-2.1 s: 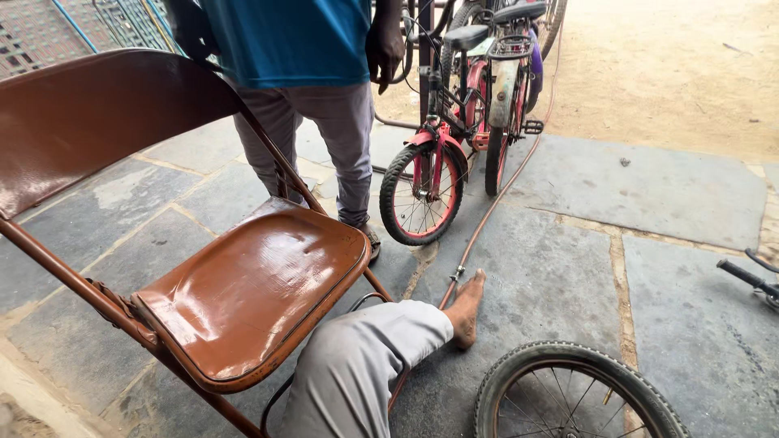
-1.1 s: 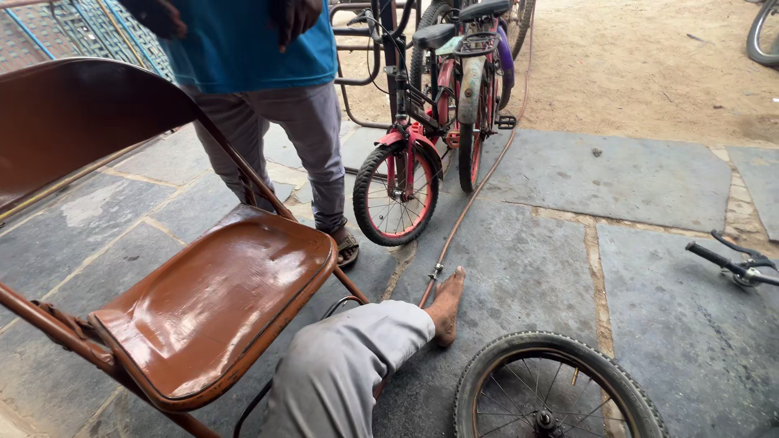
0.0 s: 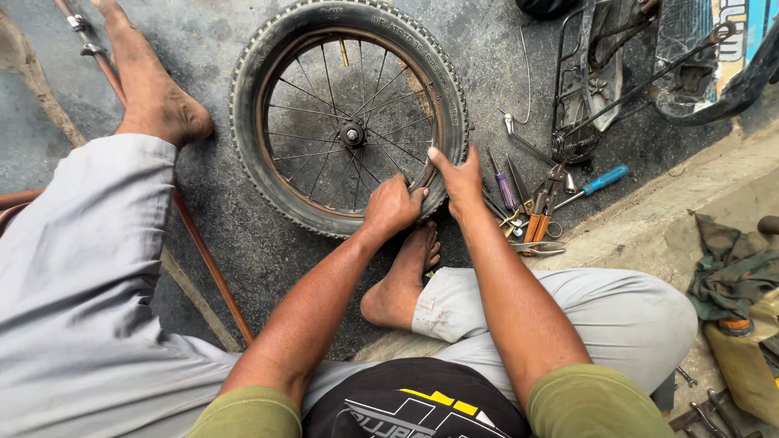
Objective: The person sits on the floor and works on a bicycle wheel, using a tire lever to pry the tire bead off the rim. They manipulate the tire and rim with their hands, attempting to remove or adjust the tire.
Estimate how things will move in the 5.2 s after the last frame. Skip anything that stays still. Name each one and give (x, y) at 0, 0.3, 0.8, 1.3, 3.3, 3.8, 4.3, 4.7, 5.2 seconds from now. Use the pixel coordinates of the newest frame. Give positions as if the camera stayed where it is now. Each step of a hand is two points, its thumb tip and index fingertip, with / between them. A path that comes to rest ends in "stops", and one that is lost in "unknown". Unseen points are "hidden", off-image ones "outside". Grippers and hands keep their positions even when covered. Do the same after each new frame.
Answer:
small bicycle wheel with knobby tire: (351, 124) (359, 125) (355, 126) (341, 135) (282, 154) (268, 144) (325, 205) (318, 175) (379, 149)
left hand: (423, 191)/(401, 189) (416, 200)/(396, 195) (412, 206)/(393, 201) (406, 187)/(392, 172) (148, 10)/(135, 17) (132, 3)/(121, 4) (232, 50)/(219, 53) (394, 184)/(386, 183) (429, 203)/(417, 189)
right hand: (428, 147)/(457, 132) (422, 123)/(471, 101) (425, 132)/(454, 111) (423, 140)/(456, 124) unknown

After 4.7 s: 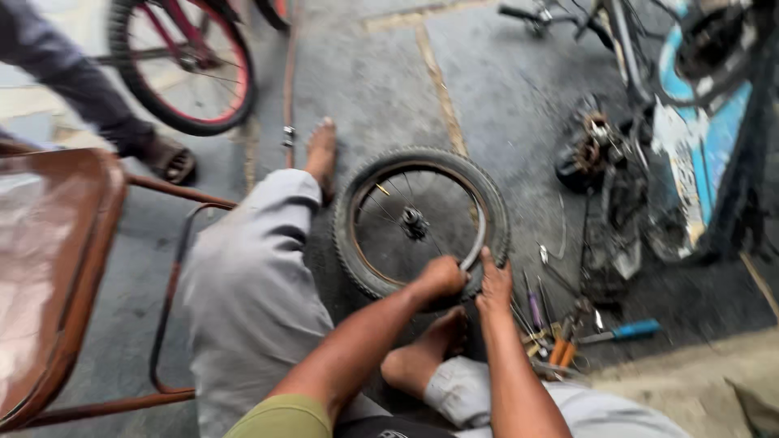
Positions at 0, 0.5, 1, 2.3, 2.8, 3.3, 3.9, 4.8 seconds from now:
small bicycle wheel with knobby tire: (419, 224) (450, 233) (454, 240) (447, 238) (449, 236) (457, 237) (463, 238) (464, 238)
left hand: (467, 278)/(460, 277) (493, 300)/(486, 288) (485, 314)/(480, 300) (481, 310)/(472, 302) (477, 311)/(470, 303) (464, 315)/(451, 306) (446, 310)/(433, 295) (445, 297)/(425, 287)
right hand: (487, 251)/(488, 241) (510, 245)/(560, 239) (510, 238)/(548, 229) (496, 212)/(524, 208) (500, 212)/(540, 189) (497, 207)/(528, 196) (555, 211)/(559, 219) (515, 211)/(539, 215)

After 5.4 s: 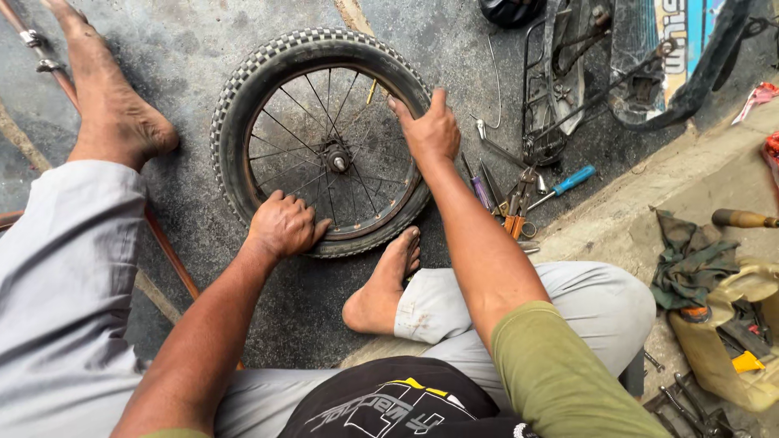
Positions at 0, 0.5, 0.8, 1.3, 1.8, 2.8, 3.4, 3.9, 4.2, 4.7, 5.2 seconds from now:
left hand: (325, 222)/(300, 223) (328, 222)/(303, 220) (317, 212)/(292, 217) (304, 194)/(283, 197) (300, 191)/(286, 194) (293, 186)/(275, 188) (257, 146)/(193, 125) (236, 139)/(189, 123) (240, 146)/(228, 151) (240, 148)/(208, 151) (246, 169)/(219, 180)
right hand: (392, 103)/(432, 98) (399, 99)/(423, 98) (414, 118)/(454, 105) (399, 104)/(437, 91) (398, 102)/(432, 89) (413, 131)/(441, 122) (401, 114)/(446, 91) (408, 140)/(454, 118) (408, 171)/(450, 158) (404, 175)/(449, 164) (400, 183)/(454, 168)

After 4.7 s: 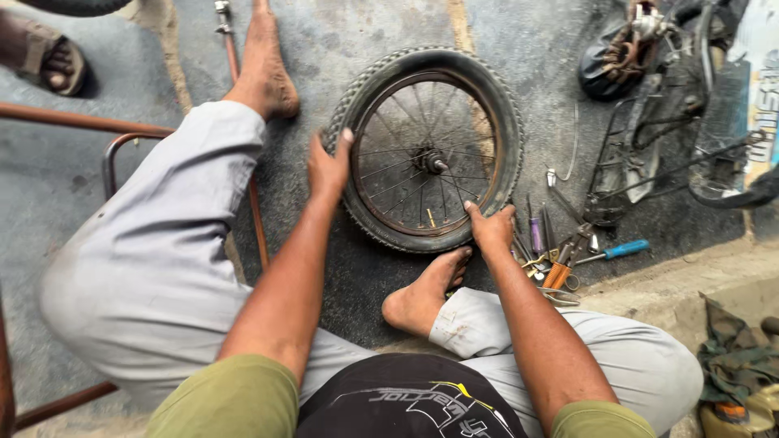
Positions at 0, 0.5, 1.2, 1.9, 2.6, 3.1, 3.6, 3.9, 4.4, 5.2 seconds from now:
small bicycle wheel with knobby tire: (426, 155) (422, 156) (439, 153) (443, 148) (448, 151) (452, 168) (472, 155) (443, 151) (453, 155) (446, 155)
metal tire lever: hidden hidden hidden hidden hidden hidden (559, 210) (541, 203) (462, 222) (399, 201)
left hand: (349, 132)/(318, 128) (345, 151)/(315, 154) (361, 152)/(330, 161) (452, 236)/(463, 217) (417, 240)/(441, 223) (417, 248)/(441, 232) (421, 226)/(417, 171) (393, 178)/(363, 160) (379, 172)/(350, 156) (383, 188)/(367, 165)
right hand: (466, 204)/(507, 209) (460, 210)/(511, 214) (449, 222)/(485, 239) (516, 230)/(515, 222) (520, 238)/(519, 234) (544, 220)/(547, 214) (552, 218)/(545, 208) (532, 213)/(534, 200) (472, 229)/(463, 216) (410, 206)/(408, 204)

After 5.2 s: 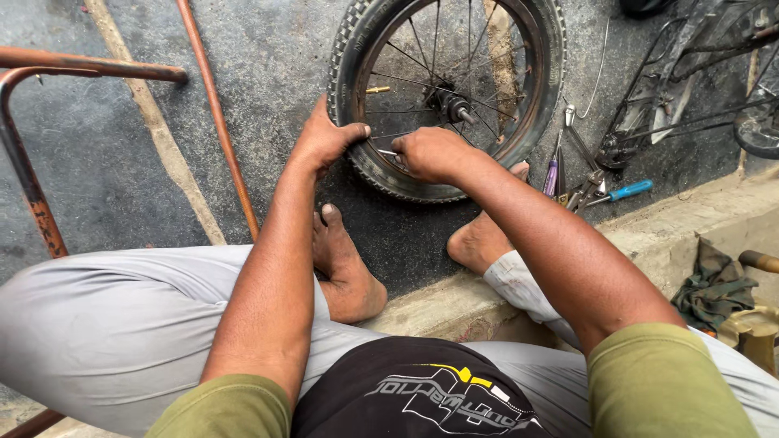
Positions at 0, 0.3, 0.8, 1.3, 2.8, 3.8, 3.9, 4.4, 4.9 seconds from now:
small bicycle wheel with knobby tire: (447, 90) (447, 88) (449, 93) (455, 91) (464, 84) (473, 90) stops
metal tire lever: (387, 152) (376, 158) (359, 183) (382, 191) (419, 268) stops
left hand: (365, 133)/(343, 99) (366, 134)/(349, 96) (374, 132)/(358, 100) (378, 122)/(351, 102) (387, 51)/(357, 24) (384, 38)/(354, 31) (392, 25)/(368, 12) outside outside
right hand: (401, 158)/(397, 154) (381, 177)/(383, 187) (340, 198)/(337, 213) (374, 210)/(381, 219) (402, 101)/(404, 76) (395, 97)/(399, 95) (398, 96)/(402, 95) (399, 99)/(399, 96) (400, 105)/(398, 100)

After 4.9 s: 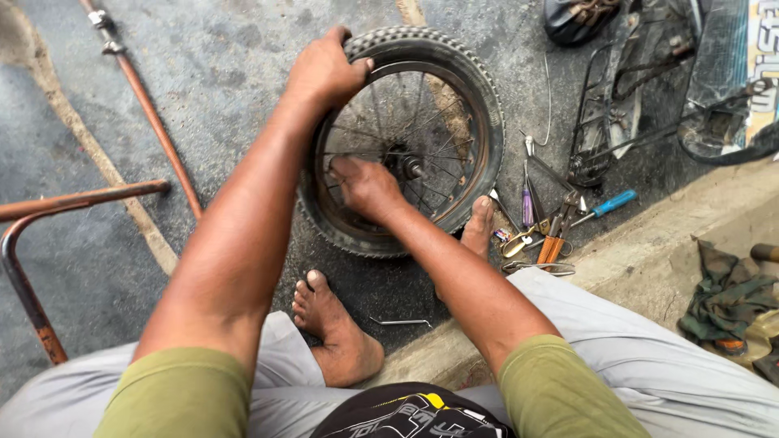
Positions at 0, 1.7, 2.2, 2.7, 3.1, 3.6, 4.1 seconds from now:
small bicycle wheel with knobby tire: (402, 146) (305, 110) (332, 115) (355, 119) (372, 122) (395, 154) (389, 141)
right hand: (340, 175)/(338, 171) (262, 137)/(256, 122) unknown

